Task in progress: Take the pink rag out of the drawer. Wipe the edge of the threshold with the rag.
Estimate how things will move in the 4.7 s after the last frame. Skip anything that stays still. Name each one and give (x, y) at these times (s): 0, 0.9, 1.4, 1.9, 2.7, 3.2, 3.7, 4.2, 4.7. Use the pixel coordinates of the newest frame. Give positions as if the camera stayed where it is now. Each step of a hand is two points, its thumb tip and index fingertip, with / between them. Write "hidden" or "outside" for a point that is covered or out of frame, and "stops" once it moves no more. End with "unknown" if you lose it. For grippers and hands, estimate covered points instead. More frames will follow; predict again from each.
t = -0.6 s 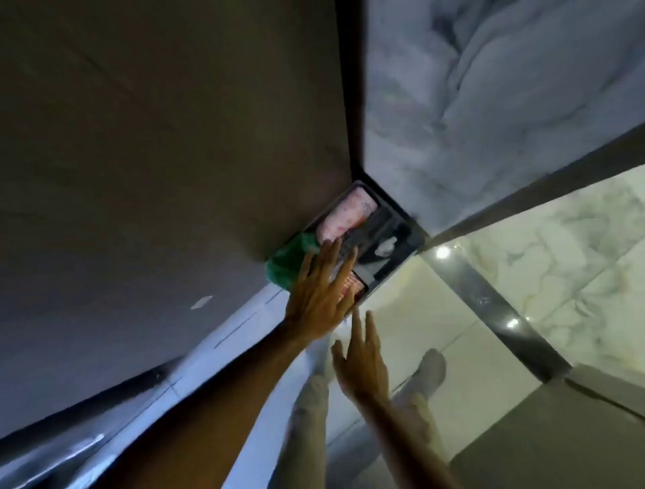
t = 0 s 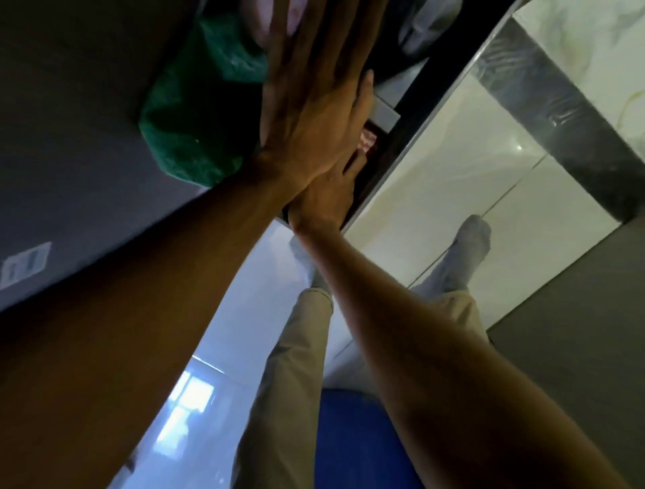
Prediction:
pink and white checkered rag: (367, 140) outside (559, 151) (564, 110) (557, 89) (526, 89) (535, 79) (543, 79) (547, 101)
left hand: (372, 64)/outside outside/(596, 211) (483, 164)/(489, 133) (456, 160)/(475, 131) (463, 143)/(468, 115) (450, 137)/(452, 107) stops
right hand: (299, 148)/(354, 133) outside (526, 158)/(550, 146) (533, 126)/(559, 106) (530, 98)/(560, 75) (506, 105)/(526, 77) (514, 94)/(537, 65) (518, 92)/(545, 65) (520, 114)/(547, 89)

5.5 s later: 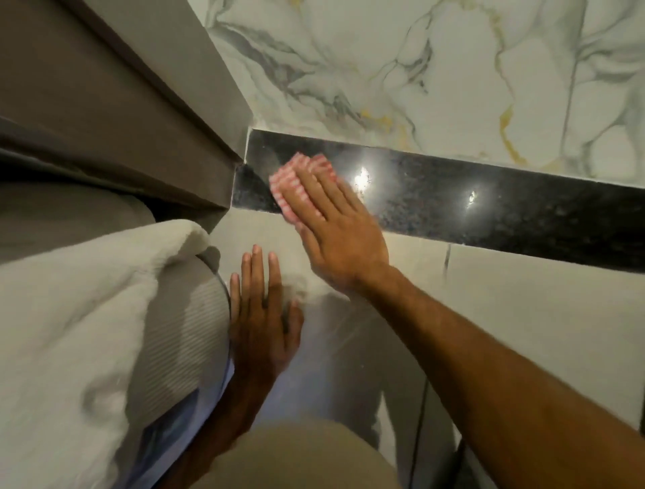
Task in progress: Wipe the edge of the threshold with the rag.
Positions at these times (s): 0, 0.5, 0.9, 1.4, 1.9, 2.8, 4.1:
pink and white checkered rag: (302, 184) (424, 191) (627, 177) outside (637, 185) (472, 222) (377, 123)
left hand: (291, 295)/(266, 257) (384, 296)/(364, 254) (445, 313)/(445, 263) (459, 311)/(457, 260) (457, 312)/(452, 261) (317, 296)/(297, 255) (288, 275)/(249, 241)
right hand: (300, 223)/(295, 177) (412, 221)/(426, 176) (591, 183)/(633, 154) (629, 185)/outside (599, 192)/outside (449, 258)/(458, 209) (352, 141)/(371, 101)

